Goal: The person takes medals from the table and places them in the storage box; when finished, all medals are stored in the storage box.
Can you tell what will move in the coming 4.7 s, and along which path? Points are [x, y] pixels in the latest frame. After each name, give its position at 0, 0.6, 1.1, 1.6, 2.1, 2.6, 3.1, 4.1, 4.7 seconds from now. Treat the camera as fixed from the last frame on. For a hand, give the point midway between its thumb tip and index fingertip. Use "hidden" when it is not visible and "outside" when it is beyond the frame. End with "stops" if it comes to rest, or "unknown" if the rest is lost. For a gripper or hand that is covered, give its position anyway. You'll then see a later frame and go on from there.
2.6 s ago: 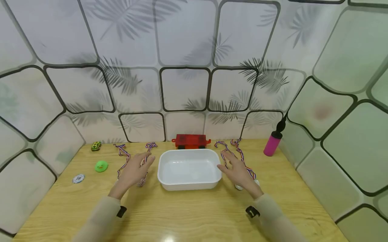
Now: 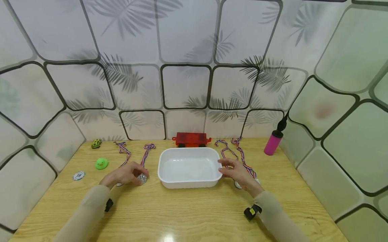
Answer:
silver medal with striped ribbon: [142, 178] [144, 160] [144, 144] [144, 131] [147, 117] [161, 110] [174, 121] [177, 148] [182, 158]
left hand: [145, 180] [148, 160] [147, 144] [147, 131] [150, 117] [164, 110] [177, 121] [179, 149] [184, 159]

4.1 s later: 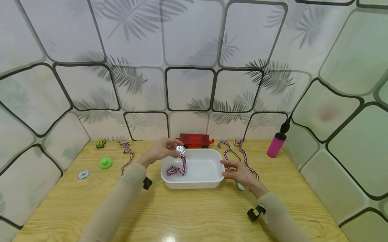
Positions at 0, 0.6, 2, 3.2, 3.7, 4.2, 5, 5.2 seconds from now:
silver medal with striped ribbon: [180, 150] [184, 160] [192, 168] stops
left hand: [181, 150] [186, 161] [189, 166] [172, 157] [157, 157] [143, 163] [127, 173] [125, 176]

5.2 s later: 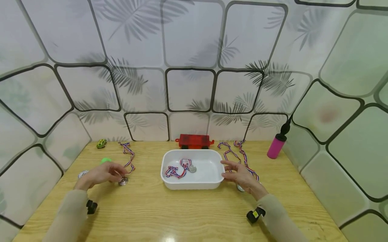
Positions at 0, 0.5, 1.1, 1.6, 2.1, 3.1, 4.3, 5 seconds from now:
silver medal with striped ribbon: [123, 182] [126, 178] [126, 177] [125, 178] [126, 179] [134, 159] [142, 129] [152, 116]
left hand: [125, 176] [126, 177] [128, 177] [127, 179] [128, 179] [135, 158] [143, 129] [153, 116]

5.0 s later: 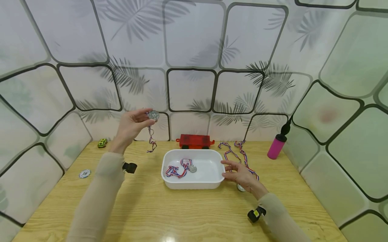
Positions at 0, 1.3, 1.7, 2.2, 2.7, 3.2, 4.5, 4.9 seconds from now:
silver medal with striped ribbon: [153, 116] [182, 127] [180, 141] [181, 153] [184, 163] [187, 172] [188, 176] [188, 176]
left hand: [154, 115] [182, 128] [180, 141] [182, 154] [184, 163] [187, 172] [186, 169] [182, 162]

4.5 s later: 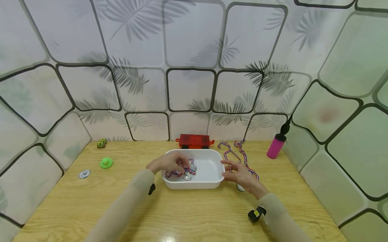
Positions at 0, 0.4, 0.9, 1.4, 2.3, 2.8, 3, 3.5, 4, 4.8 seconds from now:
silver medal with striped ribbon: hidden hidden hidden [258, 184] [258, 184] [257, 185] [256, 185] [255, 185] [254, 181] [256, 160]
left hand: [186, 169] [182, 162] [172, 161] [167, 165] [165, 168] stops
right hand: [222, 167] [224, 167] [229, 168] [239, 167] [255, 178] [255, 183] [254, 184] [254, 185] [253, 181] [255, 161]

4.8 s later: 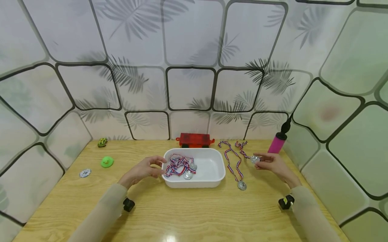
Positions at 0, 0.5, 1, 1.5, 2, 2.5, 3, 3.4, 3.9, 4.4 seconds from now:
silver medal with striped ribbon: [256, 159] [255, 149] [256, 136] [253, 126] [245, 124] [236, 123] [222, 131] [217, 139] [211, 152] [209, 156]
right hand: [255, 160] [254, 148] [256, 134] [253, 125] [246, 125] [237, 122] [222, 131] [217, 139] [211, 151] [208, 154]

